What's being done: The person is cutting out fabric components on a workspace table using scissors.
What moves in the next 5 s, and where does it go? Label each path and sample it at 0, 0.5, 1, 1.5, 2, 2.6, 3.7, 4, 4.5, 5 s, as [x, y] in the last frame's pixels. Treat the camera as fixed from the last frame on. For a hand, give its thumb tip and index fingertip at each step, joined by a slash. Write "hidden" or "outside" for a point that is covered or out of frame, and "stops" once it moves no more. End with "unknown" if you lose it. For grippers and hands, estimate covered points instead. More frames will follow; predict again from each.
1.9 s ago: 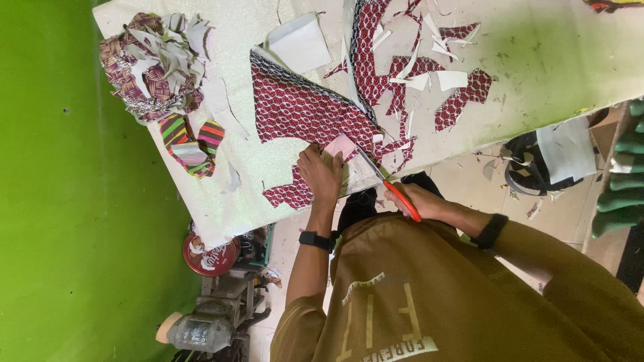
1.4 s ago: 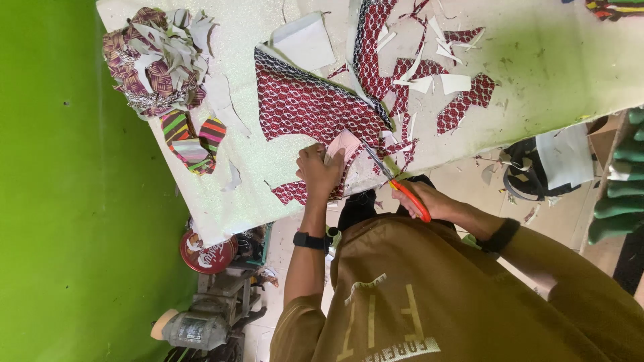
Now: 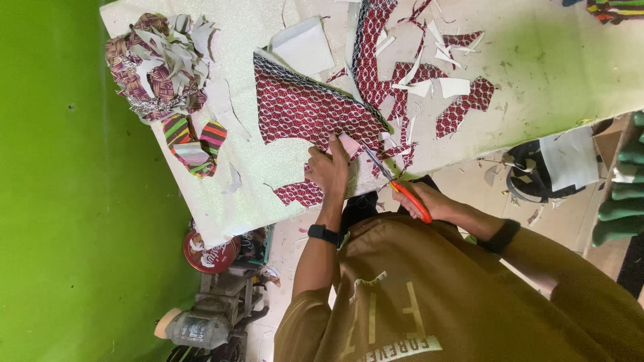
orange-handled scissors: [393, 182] [392, 179] [391, 179] [395, 178] [398, 178] [397, 177] [395, 180] [392, 179] [389, 175] [419, 170]
pink pattern template: [342, 153] [339, 152] [338, 150] [338, 157] [342, 173] [342, 173] [344, 183] [345, 185] [345, 186] [339, 182]
red and white patterned fabric: [308, 112] [306, 111] [306, 110] [307, 113] [310, 117] [308, 119] stops
left hand: [336, 137]/[324, 149] [354, 136]/[320, 149] [352, 136]/[320, 147] [348, 150]/[327, 152] [350, 158]/[339, 166] [349, 157]/[335, 162] [353, 171]/[340, 169] [356, 173]/[340, 171] [358, 175]/[340, 171] [353, 172]/[334, 167]
right hand: [397, 193]/[401, 203] [395, 191]/[402, 200] [396, 196]/[401, 200] [398, 188]/[400, 198] [404, 191]/[400, 196] [400, 187]/[400, 199] [397, 194]/[397, 196] [395, 191]/[398, 197] [394, 189]/[395, 194] [433, 195]/[429, 194]

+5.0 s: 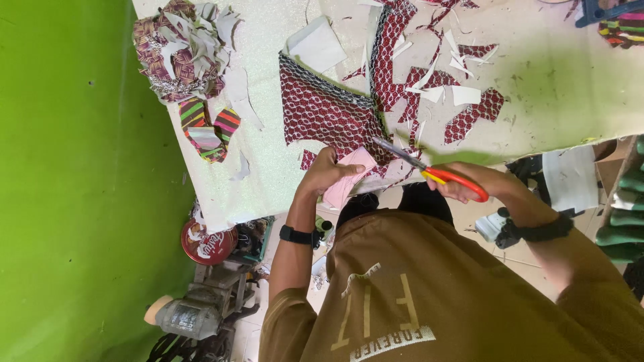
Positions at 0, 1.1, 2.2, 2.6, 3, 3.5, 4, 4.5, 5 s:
orange-handled scissors: [427, 169] [403, 93] [370, 107] [372, 116] [401, 163] [395, 176] [388, 173] stops
pink pattern template: [347, 176] [355, 145] [320, 141] [320, 146] [290, 150] [302, 160] [304, 164] [307, 164] [310, 164]
red and white patterned fabric: [324, 116] [328, 102] [314, 102] [317, 102] [312, 107] [324, 113] stops
left hand: [362, 167]/[343, 161] [337, 145]/[329, 138] [337, 139]/[331, 132] [335, 142]/[331, 139] [303, 145]/[297, 139] [317, 158]/[309, 152] [319, 160]/[318, 160] [323, 162]/[325, 165] [327, 164]/[328, 166]
right hand: [439, 194]/[435, 193] [378, 129]/[394, 118] [347, 133]/[364, 125] [353, 140]/[368, 133] [417, 177]/[396, 184] [411, 186]/[393, 193] [408, 183]/[393, 192] [393, 189]/[391, 193] [389, 188]/[403, 191]

